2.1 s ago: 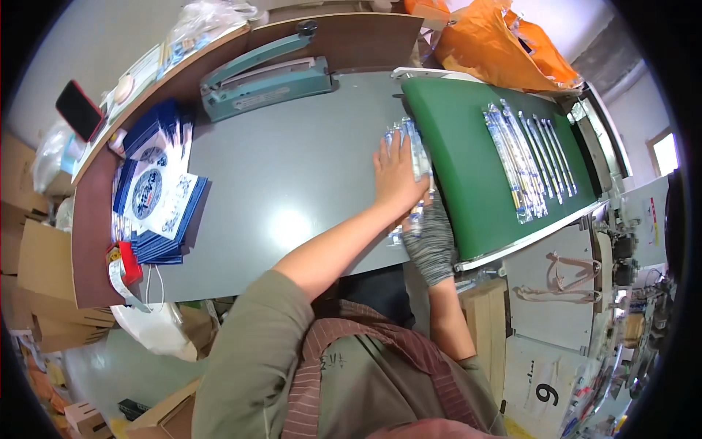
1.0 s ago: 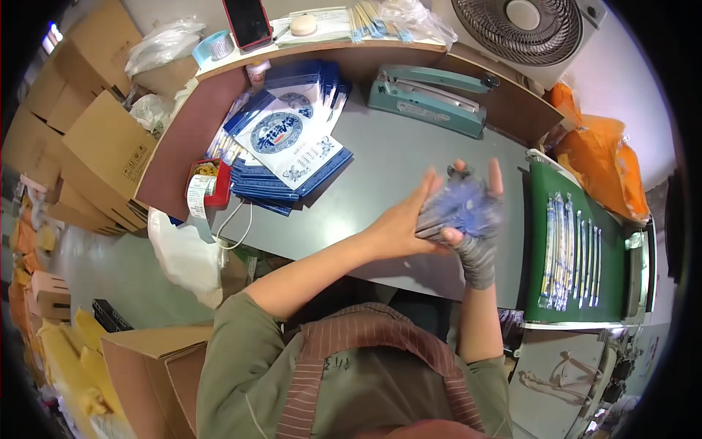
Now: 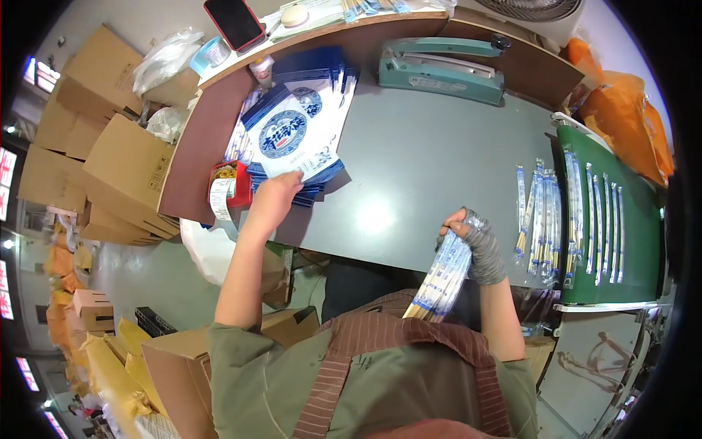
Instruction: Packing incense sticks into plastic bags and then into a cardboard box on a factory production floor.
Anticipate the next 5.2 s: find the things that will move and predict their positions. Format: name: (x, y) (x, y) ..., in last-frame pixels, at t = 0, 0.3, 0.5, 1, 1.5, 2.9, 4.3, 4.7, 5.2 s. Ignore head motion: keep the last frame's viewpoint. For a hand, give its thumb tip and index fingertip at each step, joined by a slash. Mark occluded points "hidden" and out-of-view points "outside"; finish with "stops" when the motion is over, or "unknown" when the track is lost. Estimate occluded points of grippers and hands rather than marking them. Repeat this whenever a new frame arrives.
bundle of wrapped incense sticks: (441, 274) (435, 278) (441, 280) (429, 276) (409, 294) hidden hidden hidden hidden
bundle of wrapped incense sticks: (546, 219) (546, 219) (546, 219) (546, 219) (546, 219) (540, 208) (524, 209) (433, 281) (418, 267)
blue and white plastic bag: (287, 134) (304, 141) (337, 162) (399, 168) (420, 198) (412, 160) (405, 160) stops
left hand: (297, 185)/(297, 178) (336, 172)/(326, 172) (385, 203)/(381, 201) (419, 221)/(420, 214) (383, 268)/(394, 246) (392, 225)/(396, 219) (496, 264)/(505, 234) (381, 236)/(388, 219) (292, 167)/(284, 161)
right hand: (455, 223)/(452, 222) (446, 227)/(440, 225) (455, 231)/(449, 228) (420, 227)/(424, 215) (431, 281)/(451, 259) (516, 203)/(538, 184) (505, 208)/(545, 147) (445, 228)/(440, 219) (425, 241)/(424, 206)

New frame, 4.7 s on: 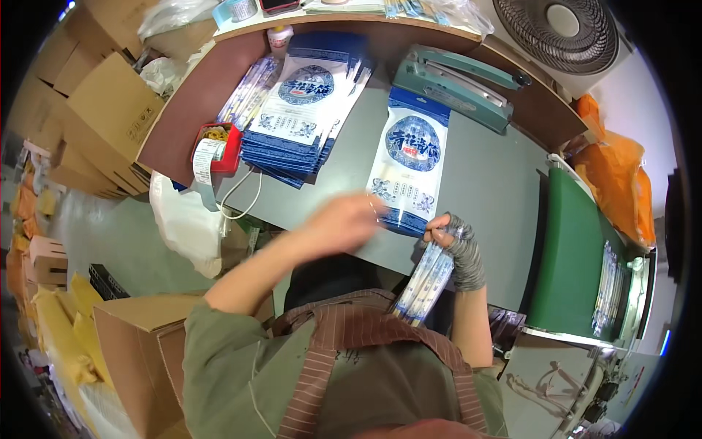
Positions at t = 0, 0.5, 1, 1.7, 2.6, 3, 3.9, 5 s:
bundle of wrapped incense sticks: (424, 283) (412, 273) (428, 281) (428, 285) (415, 288) (552, 271) hidden hidden
blue and white plastic bag: (409, 162) (409, 162) (409, 162) (409, 162) (409, 162) (409, 162) (400, 226) (181, 322)
blue and white plastic bag: (302, 97) (299, 95) (307, 93) (449, 193) (458, 214) (554, 276) (421, 153) (154, 354)
left hand: (370, 230)/(380, 214) (288, 142)/(281, 134) (280, 135)/(289, 127) (429, 238)/(436, 232) (396, 264)/(411, 252) (526, 232)/(541, 217) (382, 217)/(392, 198) (156, 373)/(159, 334)
right hand: (437, 234)/(432, 226) (417, 243)/(420, 210) (435, 252)/(437, 226) (446, 246)/(447, 239) (446, 283)/(460, 262) (590, 294)/(592, 261) (429, 228)/(428, 210) (151, 330)/(151, 310)

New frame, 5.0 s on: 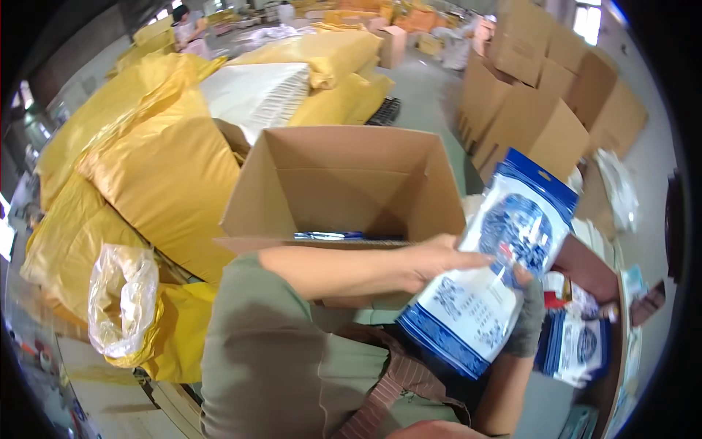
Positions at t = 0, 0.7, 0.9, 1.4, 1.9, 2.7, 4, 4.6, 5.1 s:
bundle of wrapped incense sticks: outside outside outside outside outside outside outside (497, 435) outside
blue and white plastic bag: (488, 274) (374, 271) hidden hidden hidden hidden hidden hidden hidden
blue and white plastic bag: (496, 258) (385, 246) (342, 260) hidden hidden hidden hidden hidden hidden
left hand: (490, 260)/(493, 257) (378, 237)/(379, 246) (355, 229)/(348, 233) (549, 217)/(571, 201) outside outside/(540, 421) outside (552, 344)/(555, 339) (531, 339)/(543, 345)
right hand: (523, 269)/(508, 252) (439, 294)/(439, 284) (431, 291)/(430, 282) (447, 286)/(469, 263) outside outside outside (512, 431)/(504, 430) outside/(504, 438)

